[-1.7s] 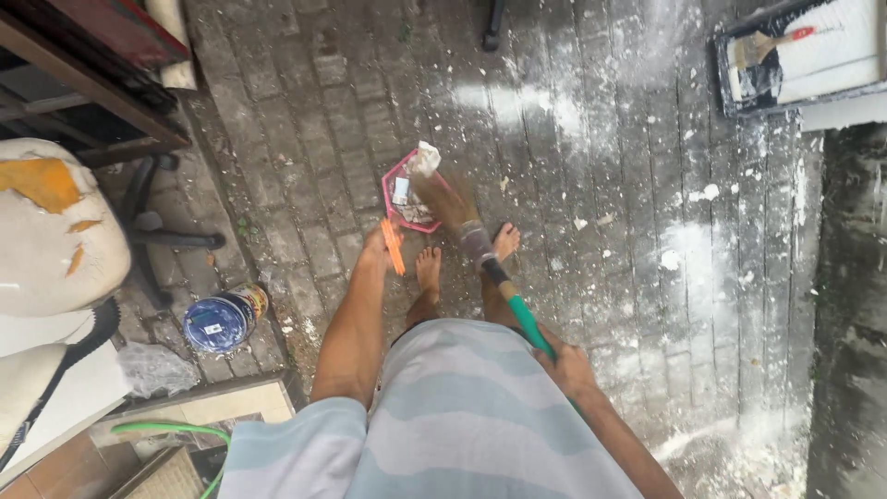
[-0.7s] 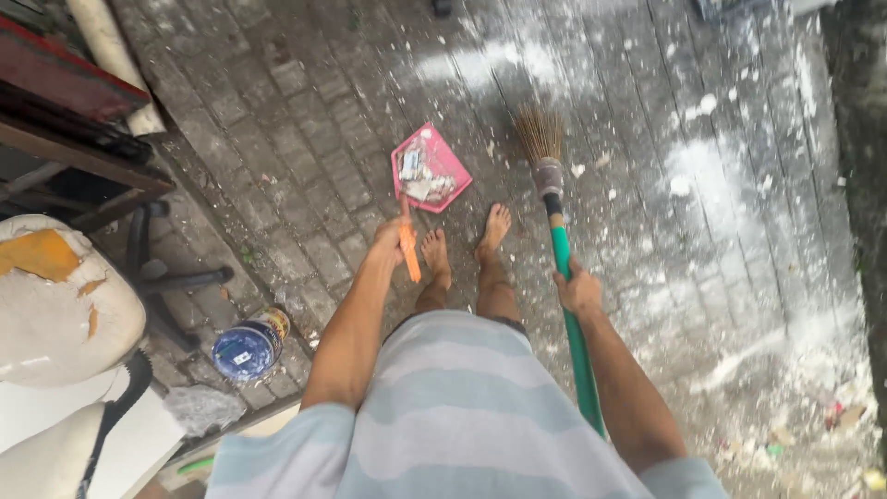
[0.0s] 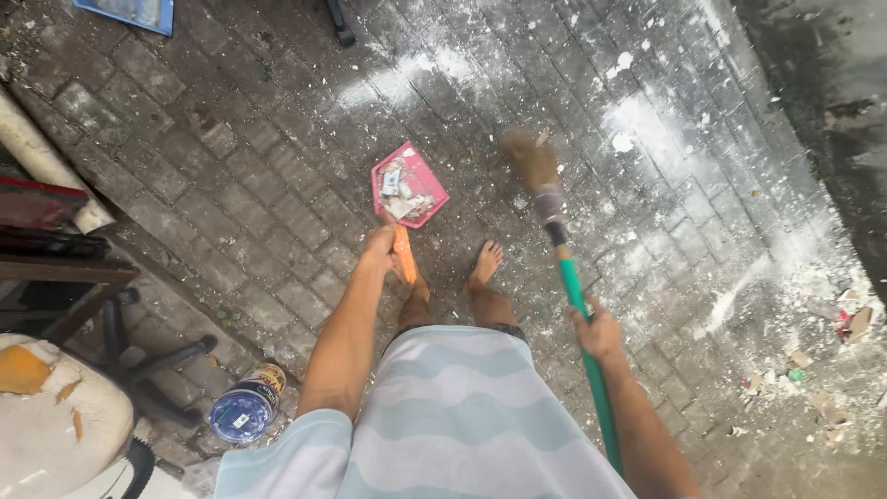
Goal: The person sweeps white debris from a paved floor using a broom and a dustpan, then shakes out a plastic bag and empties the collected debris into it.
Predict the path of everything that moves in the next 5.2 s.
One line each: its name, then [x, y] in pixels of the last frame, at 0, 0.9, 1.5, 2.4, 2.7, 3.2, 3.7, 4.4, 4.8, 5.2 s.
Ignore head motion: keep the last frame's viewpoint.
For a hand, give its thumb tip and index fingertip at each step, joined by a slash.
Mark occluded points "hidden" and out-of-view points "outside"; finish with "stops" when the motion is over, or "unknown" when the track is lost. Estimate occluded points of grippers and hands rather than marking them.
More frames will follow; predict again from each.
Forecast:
green-handled broom: [565, 263] [607, 208] [617, 239] [639, 31] [583, 1] outside [581, 47] [609, 54] [645, 116] [683, 237]
pink dustpan with orange handle: [407, 187] [500, 151] [523, 144] outside outside outside outside outside outside [729, 23]
left hand: [398, 221]/[400, 228] [474, 169]/[478, 183] [488, 170]/[487, 176] [482, 25]/[489, 37] outside [462, 18]/[462, 11] [456, 12]/[453, 20] [471, 37]/[470, 44] [520, 96]/[517, 99] [651, 130]/[649, 132]
right hand: [571, 311]/[586, 296] [615, 246]/[620, 230] [633, 292]/[637, 275] [654, 74]/[661, 57] [600, 30]/[597, 25] [631, 4]/outside [624, 81]/[617, 67] [636, 97]/[640, 91] [649, 161]/[657, 163] [660, 272]/[662, 280]

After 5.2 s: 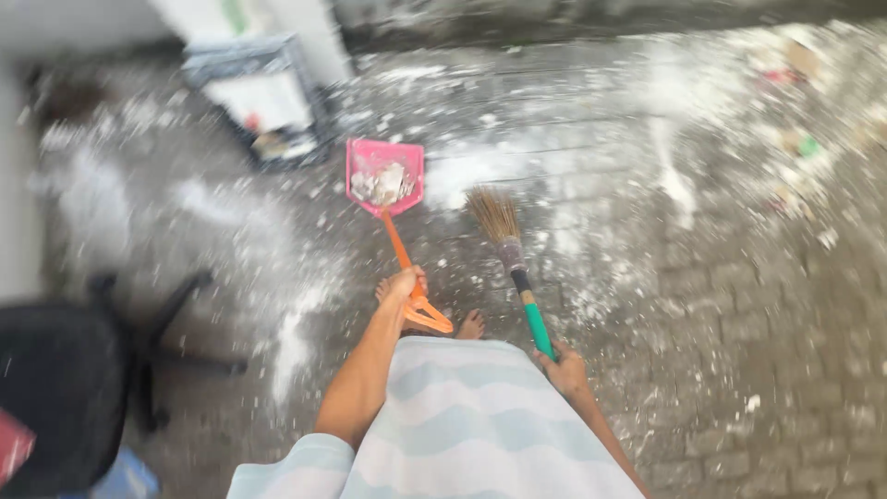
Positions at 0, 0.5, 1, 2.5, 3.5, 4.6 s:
green-handled broom: [528, 301] [667, 292] [752, 296] outside [881, 219] outside
pink dustpan with orange handle: [384, 177] [648, 183] [760, 156] [857, 135] [846, 119] [829, 113]
green scrap: [808, 144] [808, 144] [808, 144] [808, 144] [766, 140] [702, 140]
left hand: [425, 271]/[424, 276] [595, 232]/[591, 233] [687, 171]/[683, 176] [838, 131]/[840, 134] [824, 116]/[833, 120] [801, 121]/[802, 126]
right hand: [536, 355]/[552, 342] [637, 328]/[653, 329] [724, 306]/[720, 318] outside outside outside

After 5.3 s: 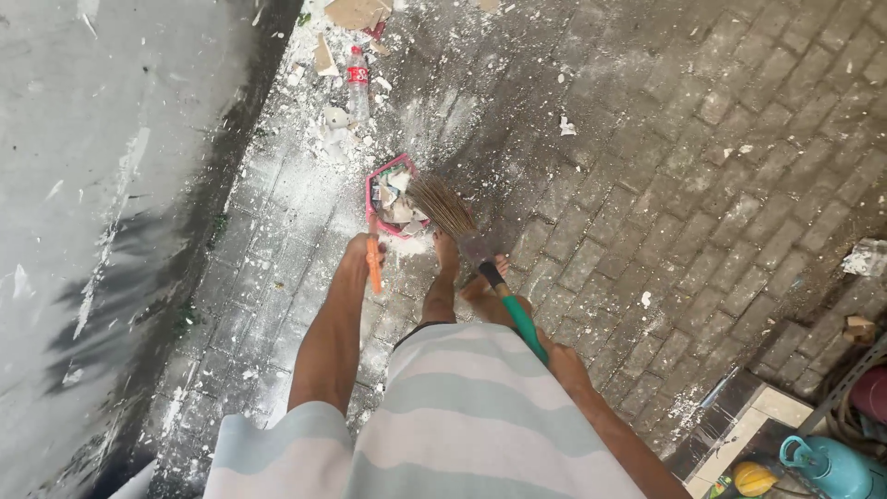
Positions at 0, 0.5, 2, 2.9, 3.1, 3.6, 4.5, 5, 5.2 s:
green-handled broom: [506, 295] [592, 249] [451, 307] [408, 340] [373, 386] [391, 288] [355, 146] [354, 249] [352, 215]
pink dustpan with orange handle: [398, 198] [434, 218] [362, 264] [340, 288] [323, 287] [278, 282] [237, 200] [227, 223] [216, 230]
green scrap: [394, 172] [432, 191] [364, 231] [341, 249] [325, 248] [283, 246] [236, 190] hidden hidden
left hand: [374, 234]/[381, 238] [404, 266]/[406, 269] [328, 278]/[334, 292] [301, 285]/[317, 291] [306, 286]/[321, 291] [251, 300]/[250, 307] [230, 234]/[246, 241] [233, 239]/[246, 236] [230, 250]/[234, 251]
right hand: [537, 363]/[540, 327] [570, 294]/[590, 280] [434, 363]/[459, 341] [401, 395]/[418, 367] [380, 449]/[392, 413] [404, 363]/[427, 325] [378, 197]/[389, 168] [399, 318]/[408, 278] [374, 272]/[387, 239]

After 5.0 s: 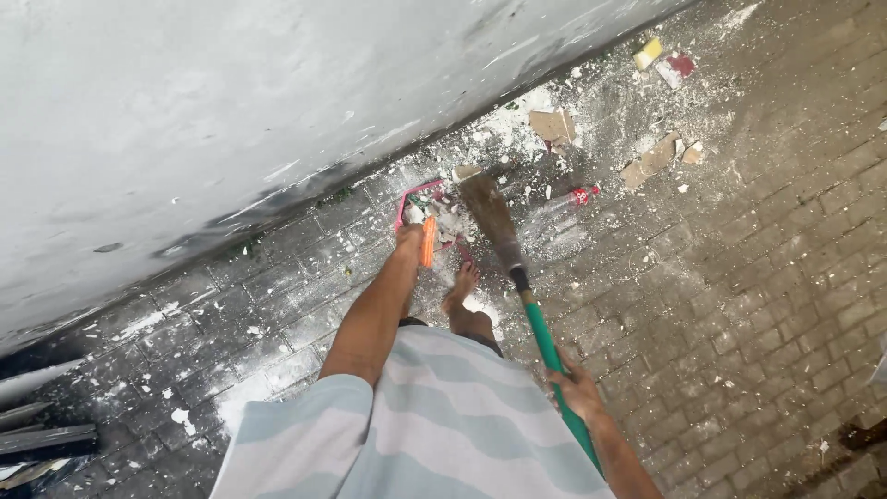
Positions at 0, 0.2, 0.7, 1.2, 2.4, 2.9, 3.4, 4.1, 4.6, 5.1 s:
green-handled broom: [529, 302] [540, 277] [495, 313] [476, 286] [479, 265] [509, 323] [590, 327] [767, 288] [884, 246] outside
pink dustpan with orange handle: [427, 216] [415, 214] [409, 218] [410, 218] [408, 217] [407, 218] [559, 158] [732, 170] [834, 150] outside
left hand: [425, 231]/[429, 234] [418, 238]/[407, 237] [400, 227]/[411, 228] [396, 223]/[408, 228] [392, 232]/[399, 243] [387, 279]/[378, 283] [489, 271]/[492, 261] [711, 209]/[706, 206] [874, 158]/[867, 155] outside
right hand: [549, 377]/[560, 349] [538, 329]/[552, 309] [504, 382]/[519, 353] [490, 333]/[500, 315] [481, 320]/[494, 296] [506, 398]/[522, 372] [565, 385]/[585, 372] [749, 316]/[747, 318] [870, 262]/[862, 269] outside

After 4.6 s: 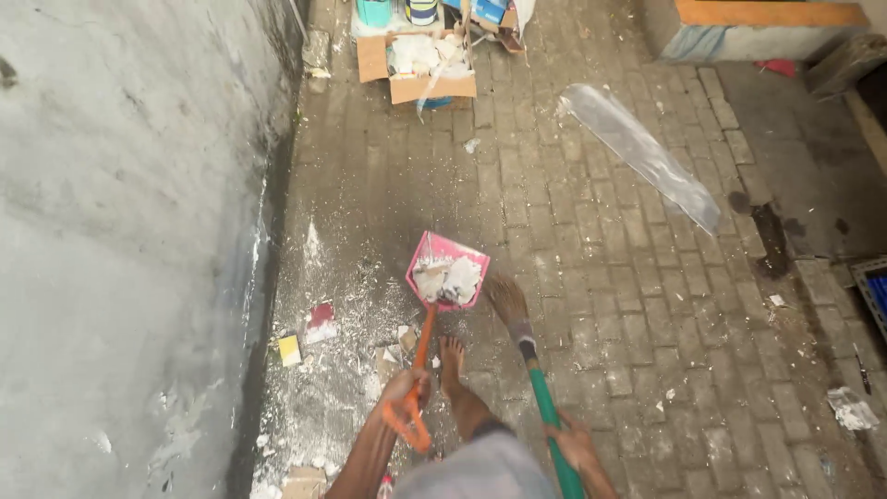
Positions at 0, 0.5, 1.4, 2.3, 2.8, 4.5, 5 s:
green-handled broom: [535, 370] [513, 221] [361, 56] [277, 96] [302, 97] stops
pink dustpan with orange handle: [446, 272] [414, 175] [341, 177] [337, 206] stops
clear plastic bag: [642, 152] [642, 152] [642, 152] [642, 152] [642, 152] [616, 201] [562, 81]
left hand: [429, 372]/[424, 376] [411, 223]/[410, 224] [318, 158]/[323, 158] [261, 186]/[276, 194] [377, 100]/[378, 110] [567, 109]/[560, 109] outside
right hand: [540, 424]/[551, 404] [524, 226]/[523, 222] [342, 46]/[355, 40] [268, 84]/[280, 77] [511, 84]/[514, 98] [583, 124]/[579, 130] [655, 55]/[638, 56]

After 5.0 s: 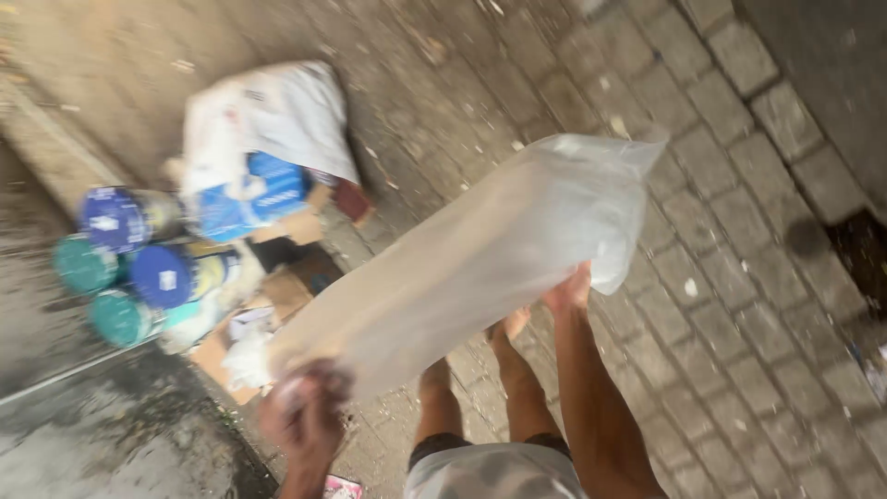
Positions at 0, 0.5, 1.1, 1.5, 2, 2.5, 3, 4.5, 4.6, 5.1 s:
clear plastic bag: [464, 270] [314, 496] outside outside outside outside outside outside outside outside
left hand: [307, 384]/[313, 365] outside outside outside outside outside outside outside outside outside
right hand: [593, 251]/[562, 240] [433, 218]/[427, 216] outside outside outside outside outside outside outside outside

